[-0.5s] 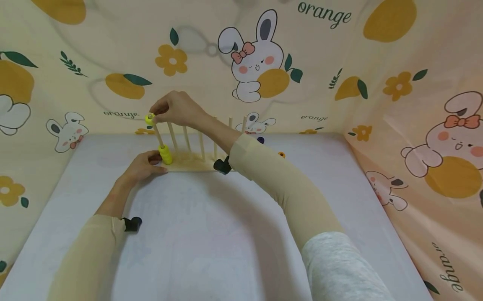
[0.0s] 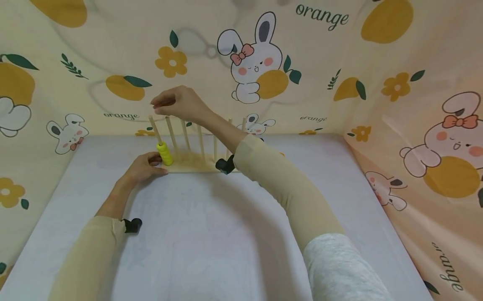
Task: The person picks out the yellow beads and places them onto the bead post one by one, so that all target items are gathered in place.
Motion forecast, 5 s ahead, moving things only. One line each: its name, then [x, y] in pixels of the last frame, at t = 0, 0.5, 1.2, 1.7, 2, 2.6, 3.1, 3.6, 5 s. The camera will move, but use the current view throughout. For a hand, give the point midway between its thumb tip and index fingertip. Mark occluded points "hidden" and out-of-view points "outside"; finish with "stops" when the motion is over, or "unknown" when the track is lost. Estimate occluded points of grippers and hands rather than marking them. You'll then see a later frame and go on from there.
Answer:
right hand: [159, 108] [181, 96] [219, 95] [241, 105] [249, 110] [265, 129] [271, 143] [274, 153] [269, 165]

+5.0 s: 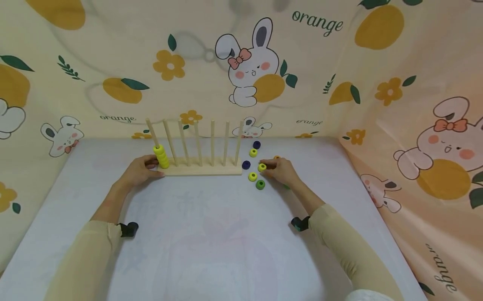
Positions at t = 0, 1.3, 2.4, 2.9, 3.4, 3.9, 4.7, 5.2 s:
yellow bead: [263, 166] [268, 151] [259, 122] [252, 112] [234, 107] [217, 105] [184, 105] [168, 107]
right hand: [265, 167] [271, 151] [263, 122] [254, 112] [237, 108] [219, 107] [187, 106] [172, 109]

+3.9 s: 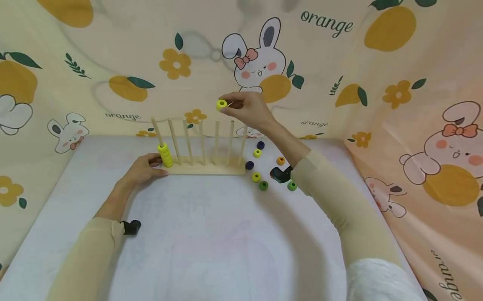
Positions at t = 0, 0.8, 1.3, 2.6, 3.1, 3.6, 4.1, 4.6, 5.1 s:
yellow bead: [222, 105] [189, 104] [173, 106] [152, 119] [162, 143] stops
right hand: [225, 106] [192, 105] [177, 108] [158, 120] [160, 117] [173, 109] [196, 106] [223, 107] [243, 113]

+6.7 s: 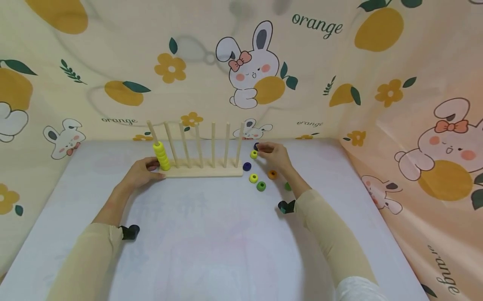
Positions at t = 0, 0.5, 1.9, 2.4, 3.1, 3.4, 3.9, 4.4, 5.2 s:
yellow bead: [254, 154] [252, 155] [256, 139] [256, 127] [249, 112] [238, 111] [221, 110] [201, 110] [173, 111]
right hand: [262, 150] [257, 152] [259, 138] [260, 126] [252, 112] [242, 111] [224, 111] [205, 111] [177, 111]

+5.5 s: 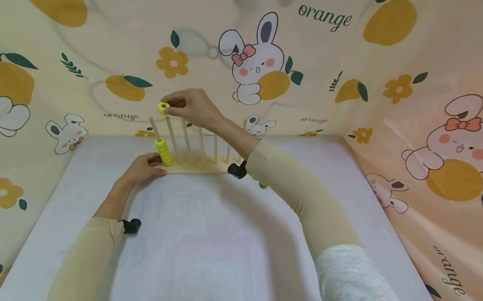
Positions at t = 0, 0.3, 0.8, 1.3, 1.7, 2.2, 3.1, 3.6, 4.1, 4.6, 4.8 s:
yellow bead: [164, 107] [155, 110] [150, 114] [150, 118] [158, 138] stops
right hand: [167, 108] [159, 111] [152, 114] [154, 118] [156, 115] [161, 108] [196, 123] [219, 131] [240, 143] [254, 156] [257, 160]

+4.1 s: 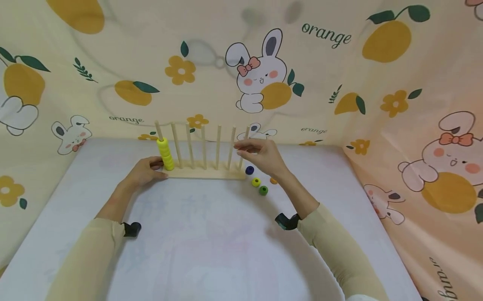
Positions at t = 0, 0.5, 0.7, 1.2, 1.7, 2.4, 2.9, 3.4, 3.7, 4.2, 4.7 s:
yellow bead: [256, 182] [256, 182] [256, 182] [256, 182] [254, 183] [254, 183] [254, 180] [256, 167] [256, 162] [259, 149] [259, 135]
right hand: [242, 150] [255, 162] [258, 166] [261, 174] [261, 183] [258, 183] [259, 179] [260, 168] [260, 163] [262, 149] [264, 135]

